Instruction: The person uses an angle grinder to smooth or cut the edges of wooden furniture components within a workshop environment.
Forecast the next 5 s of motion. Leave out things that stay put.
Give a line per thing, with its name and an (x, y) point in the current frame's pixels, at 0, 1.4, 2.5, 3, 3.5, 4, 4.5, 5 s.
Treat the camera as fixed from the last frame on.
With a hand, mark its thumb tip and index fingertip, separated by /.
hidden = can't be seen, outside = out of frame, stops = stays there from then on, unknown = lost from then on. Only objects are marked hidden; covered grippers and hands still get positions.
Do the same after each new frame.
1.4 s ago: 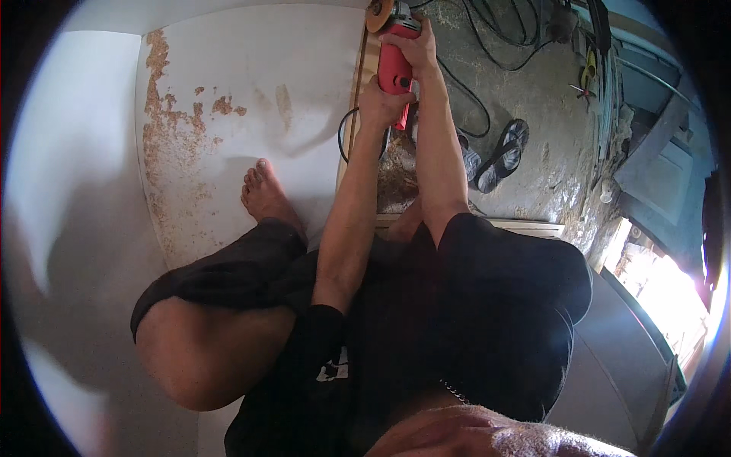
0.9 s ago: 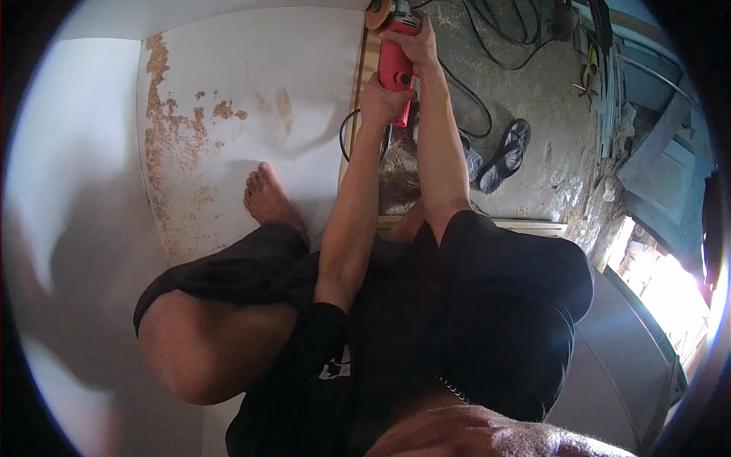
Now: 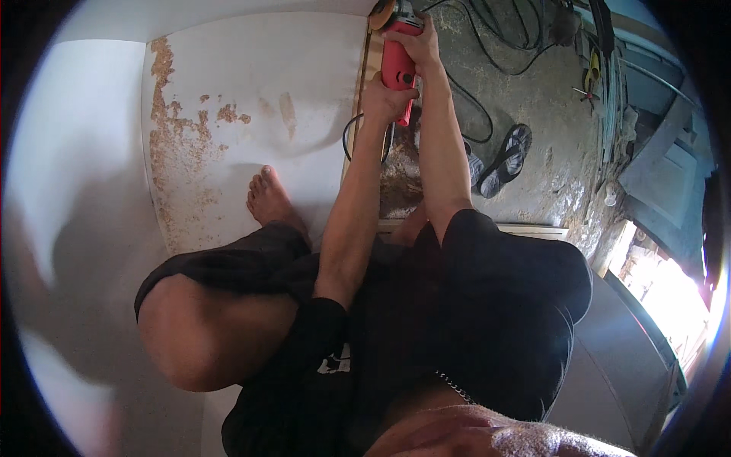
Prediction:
red angle grinder: (399, 57) (488, 122) (455, 100) (407, 68) (400, 64) stops
left hand: (418, 95)/(391, 79) (465, 169)/(473, 119) (451, 150)/(437, 114) (426, 114)/(393, 86) (420, 110)/(384, 83) (421, 108)/(387, 82) (418, 107)/(384, 81) (415, 105)/(383, 81)
right hand: (382, 35)/(411, 12) (507, 99)/(515, 99) (463, 77)/(490, 71) (397, 47)/(424, 27) (388, 44)/(416, 22) (385, 43)/(412, 22) (382, 43)/(411, 18) (378, 43)/(408, 19)

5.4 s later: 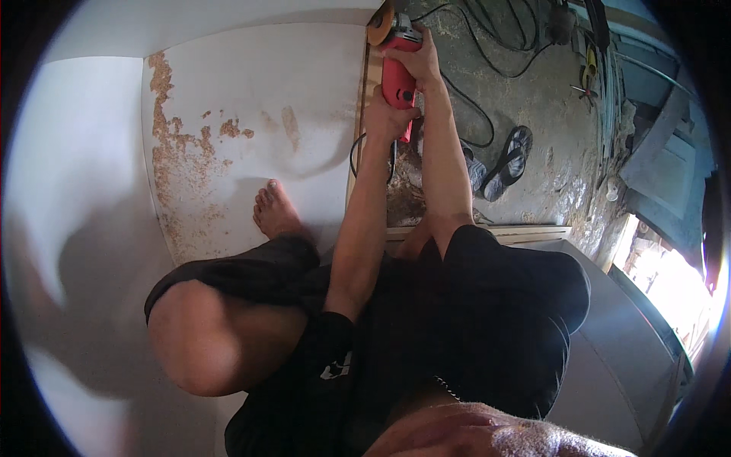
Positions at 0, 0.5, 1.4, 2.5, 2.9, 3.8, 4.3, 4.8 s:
red angle grinder: (397, 70) (397, 70) (397, 68) (397, 69) (400, 60) (471, 88) (409, 65) (396, 67)
left hand: (419, 114)/(387, 92) (417, 113)/(387, 92) (417, 111)/(387, 88) (417, 113)/(388, 91) (421, 105)/(390, 82) (453, 138)/(437, 101) (422, 119)/(391, 97) (409, 117)/(383, 98)
right hand: (381, 53)/(408, 26) (379, 53)/(407, 24) (380, 51)/(408, 24) (379, 53)/(405, 28) (386, 43)/(416, 20) (475, 64)/(491, 58) (397, 46)/(421, 28) (380, 48)/(407, 24)

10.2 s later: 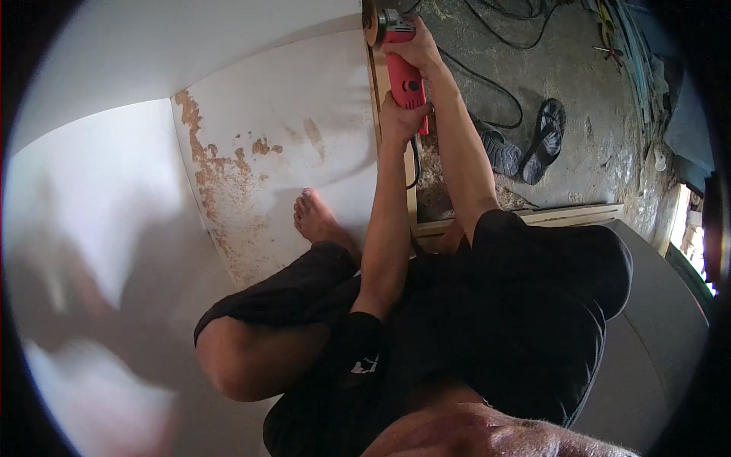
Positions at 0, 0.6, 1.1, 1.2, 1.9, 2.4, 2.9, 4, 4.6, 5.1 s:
red angle grinder: (402, 64) (422, 46) (506, 77) (511, 81) (495, 67) (516, 95) (522, 121) (486, 130) (480, 131) (473, 127)
left hand: (429, 108)/(405, 96) (440, 86)/(419, 72) (488, 123)/(478, 95) (490, 124)/(479, 96) (485, 112)/(481, 80) (485, 137)/(491, 113) (513, 160)/(495, 132) (382, 194)/(340, 149) (387, 201)/(347, 141) (380, 208)/(347, 140)
right hand: (381, 49)/(401, 18) (400, 19)/outside (514, 48)/(526, 46) (516, 51)/(528, 50) (511, 39)/(507, 35) (528, 69)/(527, 62) (555, 98)/(554, 92) (505, 82)/(505, 70) (498, 79)/(501, 67) (491, 77)/(493, 65)

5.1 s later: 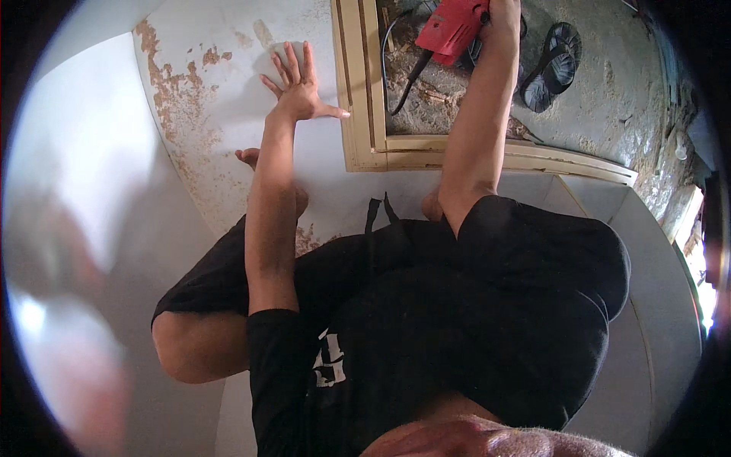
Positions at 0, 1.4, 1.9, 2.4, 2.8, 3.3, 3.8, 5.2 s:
red angle grinder: (453, 23) (454, 29) (456, 29) (457, 32) (458, 32) (459, 33) (456, 37) (460, 57)
left hand: (345, 119)/(306, 44) (320, 60)/(289, 48) (350, 95)/(315, 54) (330, 73)/(298, 45) (356, 105)/(313, 43) (353, 86)/(317, 40) (343, 75)/(316, 41) (341, 77)/(312, 43)
right hand: outside outside outside outside outside outside outside (469, 18)/(458, 13)

